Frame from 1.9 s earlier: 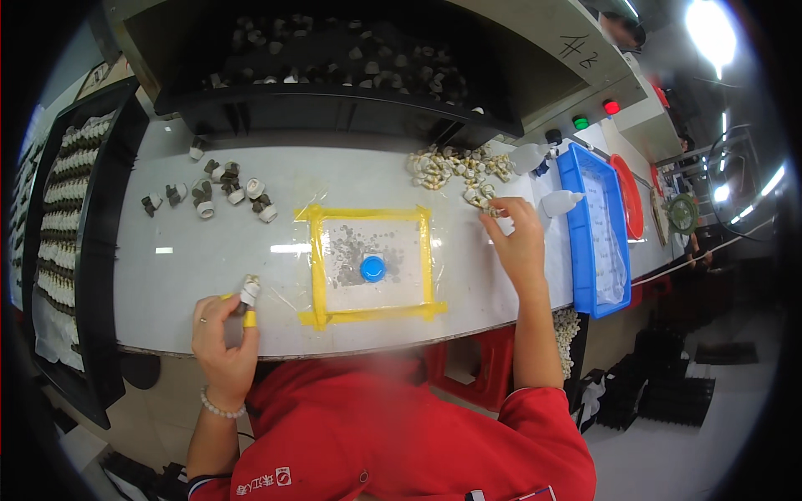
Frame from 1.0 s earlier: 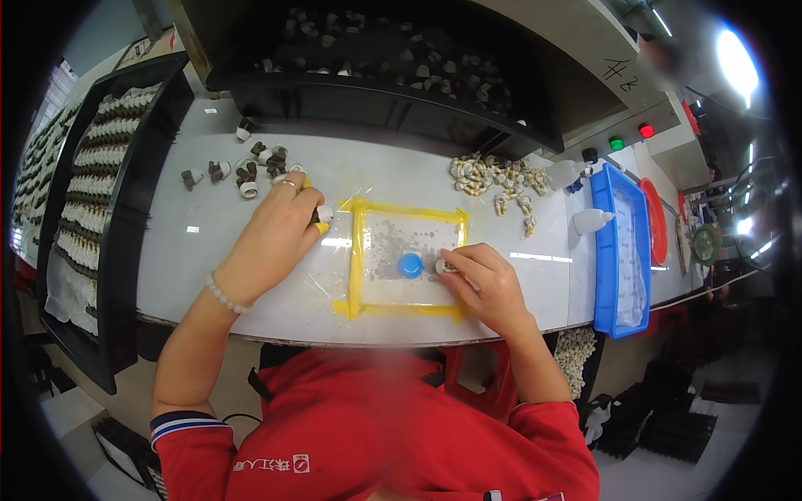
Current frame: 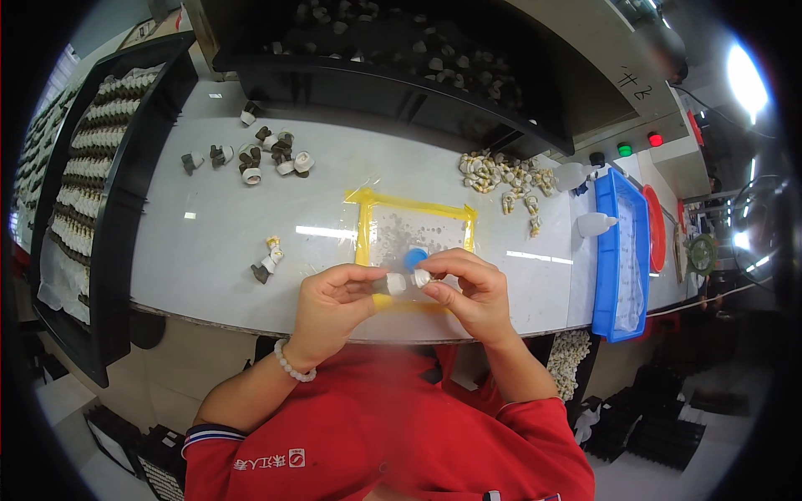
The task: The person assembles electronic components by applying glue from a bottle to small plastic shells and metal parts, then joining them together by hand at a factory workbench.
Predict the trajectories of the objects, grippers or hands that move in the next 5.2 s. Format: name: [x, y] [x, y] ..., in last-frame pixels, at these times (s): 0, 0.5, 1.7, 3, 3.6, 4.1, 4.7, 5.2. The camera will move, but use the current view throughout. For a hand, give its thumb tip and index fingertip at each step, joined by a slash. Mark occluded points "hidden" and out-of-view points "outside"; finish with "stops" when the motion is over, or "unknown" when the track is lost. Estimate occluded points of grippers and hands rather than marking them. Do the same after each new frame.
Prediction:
olive and white figurine legs: [390, 284] [388, 290] [286, 287] stops
white and gold figurine torso: [424, 278] [405, 287] [296, 267] stops
olive and white figurine legs: [302, 163] [302, 163] [303, 162] [392, 285] [389, 295] [234, 258] [253, 264] [257, 271]
white and gold figurine torso: hidden hidden [459, 257] [428, 277] [407, 292] [246, 242] [259, 244] [265, 251]
white and gold figurine torso: hidden hidden hidden hidden hidden [533, 204] [489, 245] [489, 244]
left hand: [384, 300]/[382, 272] [384, 305]/[387, 282] [300, 171]/[295, 153] [382, 294]/[384, 272] [381, 304]/[384, 283] [224, 271]/[220, 249] [258, 290]/[248, 260] [269, 289]/[260, 268]
right hand: [423, 288]/[421, 264] [413, 296]/[405, 278] [462, 269]/[460, 249] [432, 286]/[422, 260] [420, 299]/[404, 279] [531, 212]/[540, 199] [488, 254]/[492, 238] [489, 254]/[491, 237]

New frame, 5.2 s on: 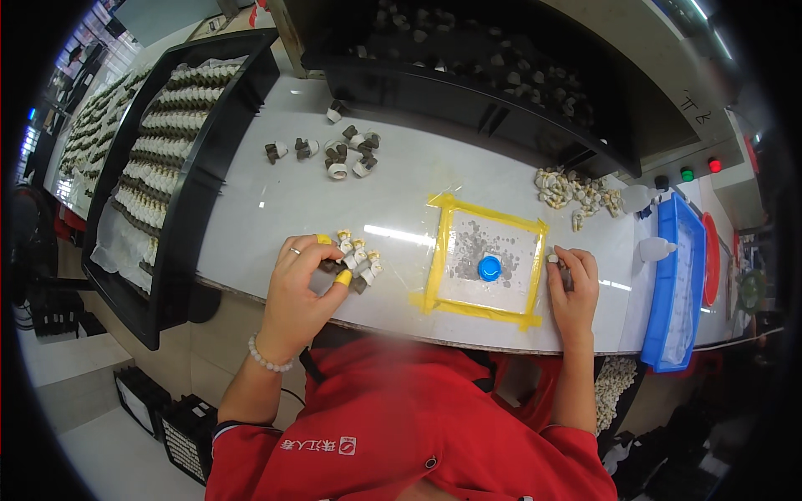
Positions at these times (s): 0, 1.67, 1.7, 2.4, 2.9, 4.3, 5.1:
olive and white figurine legs: [365, 165] [436, 268] [440, 279] [465, 290] [465, 297] [329, 246] [329, 246]
white and gold figurine torso: [555, 259] [499, 267] [498, 267] [499, 286] [482, 297] [341, 229] [341, 229]
olive and white figurine legs: [337, 169] [337, 169] [337, 169] [337, 169] [337, 169] [337, 169] [382, 247]
white and gold figurine torso: hidden hidden hidden hidden hidden [559, 239] [492, 268]
left hand: [341, 279]/[336, 258] [420, 276]/[427, 250] [426, 292]/[433, 265] [450, 304]/[454, 278] [449, 312]/[456, 287] [300, 242]/[314, 213] [377, 275]/[385, 238]
right hand: [554, 269]/[558, 252] [500, 278]/[497, 262] [500, 278]/[496, 263] [494, 297]/[493, 274] [482, 308]/[477, 283] [560, 248]/[563, 232] [500, 278]/[497, 263]

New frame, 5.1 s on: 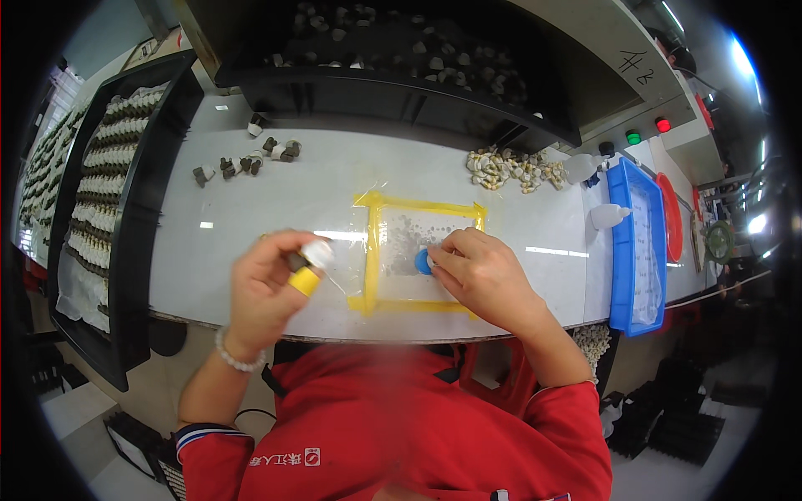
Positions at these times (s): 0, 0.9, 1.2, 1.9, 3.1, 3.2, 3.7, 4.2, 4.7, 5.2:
white and olive figurine: [292, 272] [292, 272] [292, 272] [292, 272] [292, 272] [292, 272] [292, 272] [295, 270] [322, 267] [210, 283]
olive and white figurine legs: [302, 287] [302, 287] [302, 287] [302, 287] [302, 287] [302, 287] [302, 287] [302, 285] [320, 291] [200, 315]
white and gold figurine torso: [311, 267] [311, 267] [311, 267] [311, 267] hidden hidden hidden hidden [333, 267] [212, 288]
olive and white figurine legs: [272, 273] [272, 273] [272, 273] [272, 273] [272, 273] [272, 273] [272, 273] [276, 272] [229, 287] [173, 304]
white and gold figurine torso: [282, 255] [282, 255] [282, 255] [282, 255] [282, 255] [282, 255] [282, 255] [285, 253] [238, 264] [180, 277]
olive and white figurine legs: [260, 263] [260, 263] [260, 263] [260, 263] [260, 263] [260, 263] [260, 263] [234, 271] [206, 279] [178, 287]
white and gold figurine torso: [268, 246] [268, 246] [268, 246] [268, 246] [268, 246] [268, 246] [268, 246] [270, 243] [221, 253] [163, 268]
olive and white figurine legs: [311, 257] [404, 294] [403, 298] [251, 245] [255, 245] [255, 245] [261, 248] hidden hidden hidden
white and gold figurine torso: [432, 259] [424, 292] [421, 294] [256, 227] [264, 229] [263, 228] [272, 233] [267, 233] [292, 228] [175, 241]
left hand: [311, 286]/[313, 247] [397, 302]/[399, 282] [396, 306]/[399, 286] [242, 261]/[242, 241] [252, 258]/[253, 237] [251, 255]/[253, 235] [263, 264]/[264, 241] [309, 295]/[284, 246] [331, 288]/[305, 243] [228, 316]/[181, 274]
right hand: [442, 269]/[437, 253] [431, 299]/[421, 276] [428, 305]/[416, 283] [346, 294]/[330, 264] unknown

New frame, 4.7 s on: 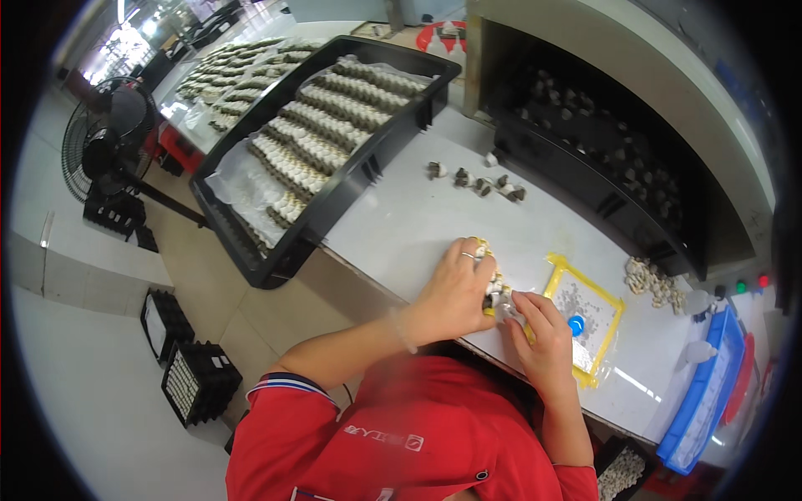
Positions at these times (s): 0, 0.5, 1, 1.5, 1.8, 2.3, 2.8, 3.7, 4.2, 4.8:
white and olive figurine: [496, 291] [430, 253] [262, 193] [268, 195] [272, 195] hidden hidden hidden hidden hidden
olive and white figurine legs: [491, 307] [423, 271] hidden hidden hidden hidden hidden hidden hidden hidden
white and gold figurine torso: [506, 294] [444, 258] hidden hidden hidden hidden hidden hidden hidden hidden
olive and white figurine legs: [447, 265] [412, 250] hidden hidden hidden hidden hidden hidden hidden hidden
white and gold figurine torso: [465, 252] [432, 235] hidden hidden hidden hidden hidden hidden hidden hidden
olive and white figurine legs: [427, 248] [404, 240] hidden hidden hidden hidden hidden hidden hidden hidden
white and gold figurine torso: [460, 237] [424, 219] hidden hidden hidden hidden hidden hidden hidden hidden
white and gold figurine torso: [484, 249] [412, 206] hidden hidden hidden hidden hidden hidden hidden hidden
bunch of olive and white figurine legs: [480, 180] [480, 180] [480, 180] [480, 180] [480, 180] [480, 180] [492, 174] [487, 228] [481, 221] [478, 213]
pile of white and gold figurine torsos: [654, 284] [654, 284] [654, 284] [654, 284] [654, 284] [654, 284] [654, 284] [645, 293] [646, 297] [660, 328]
left hand: [488, 311]/[489, 266] [418, 287]/[406, 232] [256, 206]/[243, 184] [260, 206]/[255, 186] [258, 199]/[254, 184] [339, 210]/[347, 173] [501, 180]/[484, 151] [481, 249]/[488, 214] [474, 260]/[487, 229] [473, 258]/[490, 241]
right hand: [514, 320]/[517, 296] [623, 370]/[630, 354] [626, 360]/[631, 346] [628, 359]/[633, 346] [629, 359]/[635, 345] [627, 363]/[634, 348] [633, 363]/[639, 349] [652, 302]/[659, 291] [630, 297]/[641, 282] [628, 312]/[634, 292]

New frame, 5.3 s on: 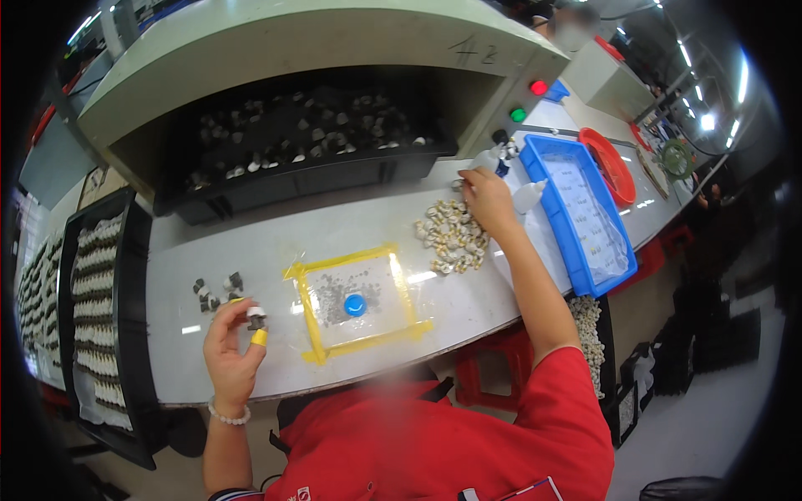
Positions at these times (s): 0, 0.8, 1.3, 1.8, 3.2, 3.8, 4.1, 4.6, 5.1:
olive and white figurine legs: [256, 318] [315, 342] [318, 336] [322, 339] [327, 333] [331, 335] [333, 338] [243, 347] [243, 347]
white and gold figurine torso: [459, 184] [395, 297] [383, 299] [354, 302] [348, 301] [345, 328] [345, 331] [246, 332] [246, 332]
white and gold figurine torso: hidden hidden hidden hidden hidden hidden hidden [446, 262] [428, 266]
left hand: [262, 335]/[247, 304] [314, 355]/[312, 328] [326, 357]/[321, 324] [330, 351]/[330, 328] [335, 339]/[335, 323] [343, 344]/[343, 325] [340, 347]/[342, 330] [255, 360]/[242, 342] [235, 315]/[242, 296]
right hand: [470, 184]/[463, 173] [413, 304]/[404, 292] [402, 302]/[392, 290] [380, 305]/[366, 296] [382, 302]/[365, 288] [376, 332]/[355, 317] [375, 336]/[355, 321] [451, 269]/[446, 258] [440, 275]/[428, 270]

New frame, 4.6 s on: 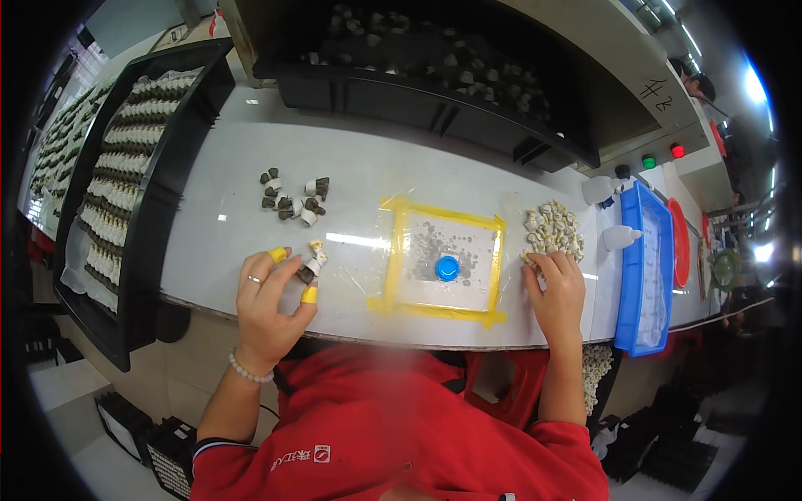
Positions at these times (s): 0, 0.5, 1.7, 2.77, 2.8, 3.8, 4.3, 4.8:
olive and white figurine legs: [311, 212] [308, 198] [405, 289] [419, 291] [420, 291] [281, 254] [293, 266] [293, 266]
white and gold figurine torso: [529, 261] [513, 256] [447, 265] [447, 287] [446, 287] [291, 240] [302, 248] [302, 248]
white and gold figurine torso: hidden hidden hidden hidden hidden [535, 262] [487, 279] [480, 275]
left hand: [299, 284]/[295, 259] [295, 225]/[313, 207] [400, 291]/[408, 273] [408, 301]/[412, 280] [408, 302]/[413, 280] [277, 271]/[274, 250] [269, 254]/[270, 228] [269, 219]/[278, 193]
right hand: [533, 270]/[535, 258] [523, 271]/[515, 262] [462, 276]/[452, 259] [452, 295]/[444, 271] [451, 295]/[443, 271] [536, 270]/[532, 248] [493, 289]/[494, 281] [485, 286]/[484, 266]

